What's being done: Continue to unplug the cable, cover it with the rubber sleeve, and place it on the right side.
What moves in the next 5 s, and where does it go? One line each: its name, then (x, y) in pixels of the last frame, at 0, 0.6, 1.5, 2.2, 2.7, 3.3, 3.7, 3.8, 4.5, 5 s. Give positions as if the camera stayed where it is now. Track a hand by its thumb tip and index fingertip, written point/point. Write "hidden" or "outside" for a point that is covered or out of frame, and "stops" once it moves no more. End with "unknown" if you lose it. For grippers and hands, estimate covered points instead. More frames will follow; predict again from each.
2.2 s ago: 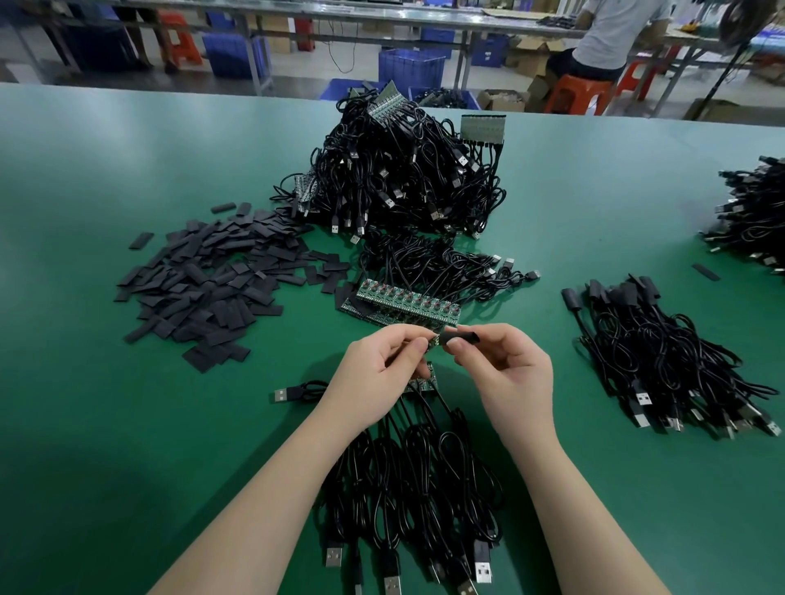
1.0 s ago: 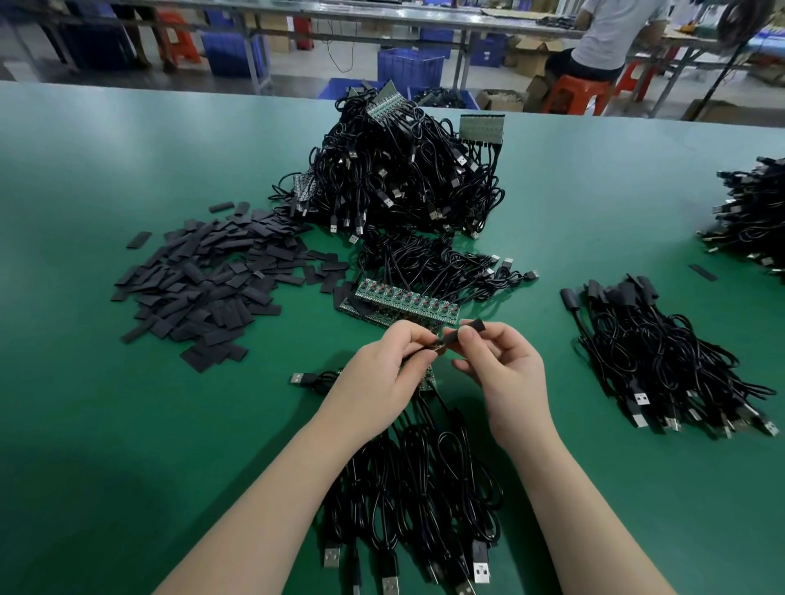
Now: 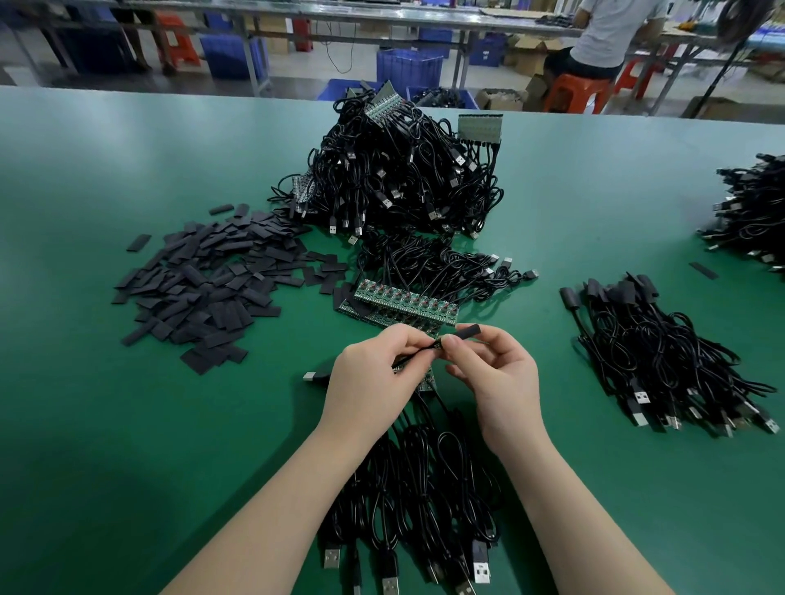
coiled black USB cable: (326, 379) (321, 378) (321, 379) (313, 380) (399, 355) (437, 347) (640, 256) (633, 268) (579, 362) (579, 362)
black rubber sleeve: (464, 334) (458, 334) (450, 329) (444, 333) (458, 329) (523, 314) (629, 230) (619, 238) (546, 296) (546, 296)
left hand: (431, 353)/(432, 343) (427, 353)/(431, 342) (430, 353)/(434, 328) (428, 353)/(426, 324) (421, 347)/(427, 338) (430, 355)/(429, 335) (399, 333)/(414, 313) (413, 345)/(421, 324) (409, 357)/(413, 360) (413, 350)/(414, 352)
right hand: (441, 342)/(453, 333) (434, 344)/(446, 338) (437, 342)/(458, 299) (445, 336)/(447, 312) (436, 344)/(468, 294) (460, 324)/(444, 325) (648, 258)/(652, 282) (635, 288)/(664, 299) (413, 377)/(421, 365) (423, 358)/(425, 353)

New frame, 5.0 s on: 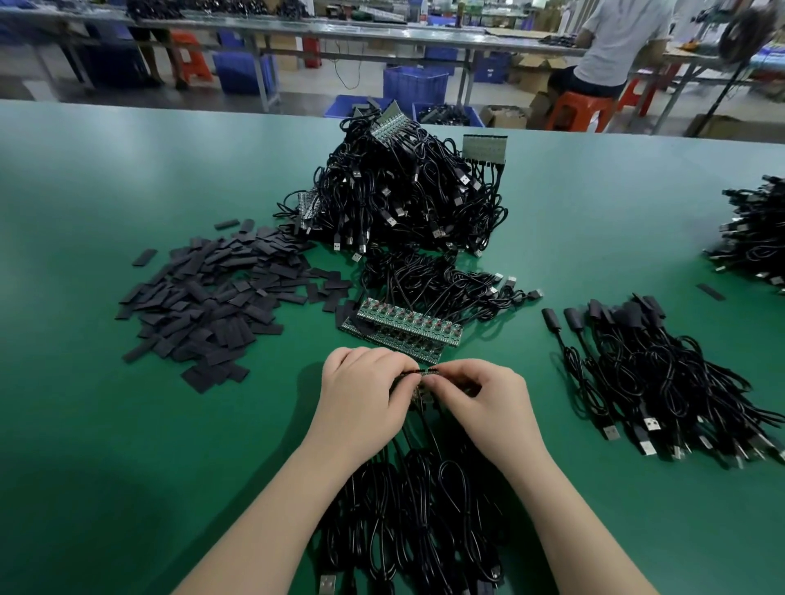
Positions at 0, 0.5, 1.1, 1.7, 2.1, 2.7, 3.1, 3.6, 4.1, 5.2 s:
coiled black USB cable: (456, 478) (455, 479) (519, 391) (328, 395) (320, 398) (315, 396) (315, 396) (313, 398) (310, 397) (328, 386)
black rubber sleeve: hidden hidden hidden hidden hidden (429, 356) (429, 366) hidden hidden (455, 354)
left hand: (416, 372)/(417, 374) (422, 372)/(418, 368) (439, 382)/(439, 347) (256, 323)/(274, 295) (244, 303)/(257, 299) (425, 364)/(437, 345) (428, 381)/(443, 352) (426, 387)/(434, 378) (422, 385)/(434, 367) (434, 370)/(437, 344)
right hand: (426, 380)/(428, 374) (428, 377)/(432, 383) (569, 297)/(570, 310) (425, 365)/(429, 366) (424, 378)/(430, 379) (432, 380)/(427, 367) (436, 370)/(433, 371) (442, 382)/(425, 372) (434, 386)/(431, 368) (443, 365)/(446, 342)

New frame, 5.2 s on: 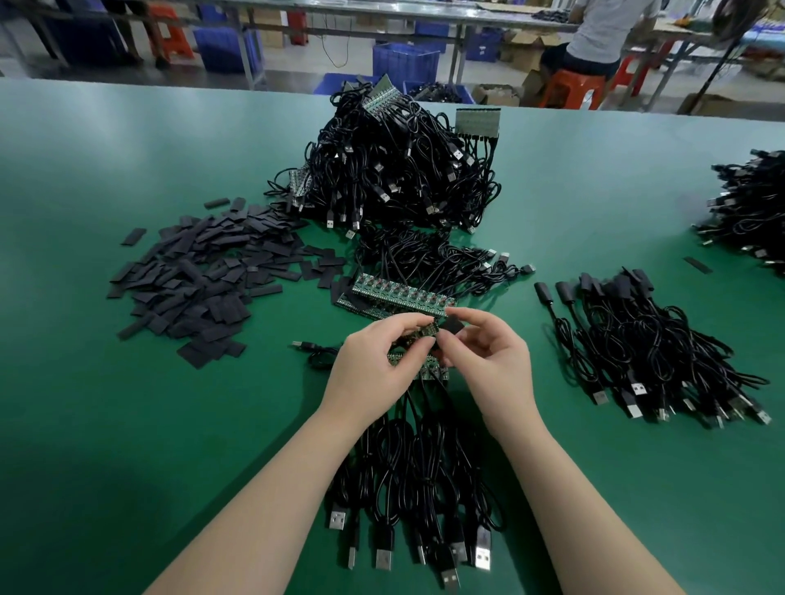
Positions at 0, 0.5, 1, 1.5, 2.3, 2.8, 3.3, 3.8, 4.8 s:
left hand: (430, 340)/(432, 315) (422, 339)/(432, 320) (428, 340)/(437, 319) (432, 339)/(436, 318) (439, 347)/(437, 327) (433, 345)/(438, 320) (436, 347)/(432, 331) (429, 342)/(431, 333) (423, 341)/(433, 322)

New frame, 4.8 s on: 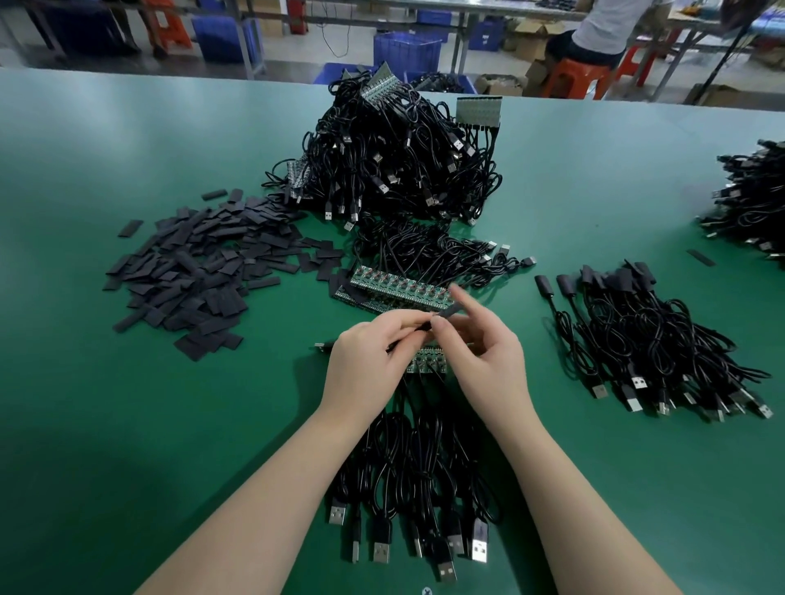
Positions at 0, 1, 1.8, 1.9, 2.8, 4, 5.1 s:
coiled black USB cable: (328, 348) (631, 285) (609, 333) stops
black rubber sleeve: (445, 313) (618, 250) (589, 274) stops
coiled black USB cable: hidden hidden hidden hidden (453, 441) (454, 444) (472, 337)
circuit board strip with attached black cables: (406, 456) (406, 456) (410, 456) (409, 456) (405, 449) (405, 451) (392, 428)
left hand: (421, 334)/(431, 315) (420, 334)/(428, 308) (408, 331)/(419, 315) (409, 329)/(421, 313) (419, 334)/(416, 323) (418, 326)/(416, 321) (398, 295)/(395, 302)
right hand: (433, 322)/(440, 289) (614, 277)/(639, 285) (412, 364)/(431, 341) (407, 372)/(431, 347) (425, 332)/(426, 335) (428, 331)/(433, 339) (583, 271)/(581, 284)

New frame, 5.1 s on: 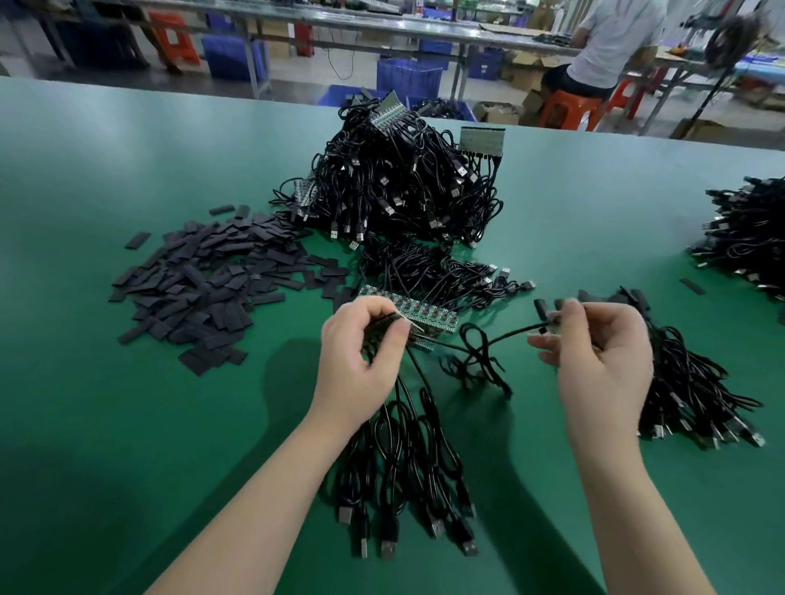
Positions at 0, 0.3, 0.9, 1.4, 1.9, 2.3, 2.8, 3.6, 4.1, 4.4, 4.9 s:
coiled black USB cable: (476, 359) (486, 380) (483, 419) (522, 356) (479, 402) (489, 343) (554, 354) (365, 403) (356, 404) (351, 409) (355, 413)
circuit board strip with attached black cables: (399, 448) (403, 451) (413, 468) (416, 476) (421, 483) (419, 481) (418, 487) (417, 474) stops
left hand: (406, 317)/(403, 323) (407, 319)/(405, 323) (429, 337)/(427, 339) (442, 354)/(439, 353) (454, 388)/(471, 376) (474, 399)/(472, 398) (469, 406)/(486, 393) (288, 300)/(286, 289) (275, 290)/(272, 289) (277, 293)/(271, 289) (301, 291)/(288, 297)
right hand: (583, 299)/(582, 312) (609, 313)/(608, 322) (507, 299)/(509, 307) (653, 286)/(652, 296) (516, 283)/(519, 291) (601, 269)/(605, 279) (605, 203)/(614, 209) (465, 348)/(465, 347) (457, 358)/(452, 350) (436, 341)/(423, 333) (450, 352)/(442, 337)

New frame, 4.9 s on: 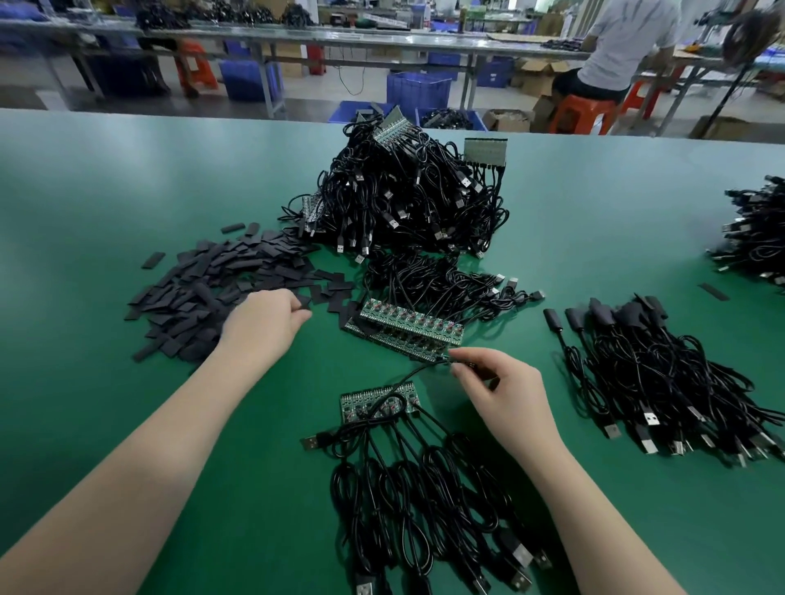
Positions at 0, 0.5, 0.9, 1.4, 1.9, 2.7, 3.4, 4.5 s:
coiled black USB cable: (359, 429) (394, 388) (312, 421) (311, 417) (308, 418) (314, 410) (304, 412) (310, 408)
black rubber sleeve: (303, 304) (397, 337) (452, 347) (442, 360) (443, 370) (453, 365) (468, 355) (472, 352)
left hand: (306, 307)/(294, 313) (396, 332)/(390, 354) (447, 343)/(446, 354) (441, 371)/(448, 344) (451, 390)/(453, 363) (440, 379)/(447, 360) (454, 424)/(456, 361) (432, 377)/(435, 356)
right hand: (455, 367)/(446, 351) (483, 348)/(477, 340) (433, 383)/(445, 373) (448, 363)/(448, 370) (450, 360)/(449, 369) (441, 376)/(441, 352) (459, 358)/(460, 353) (465, 353)/(468, 347)

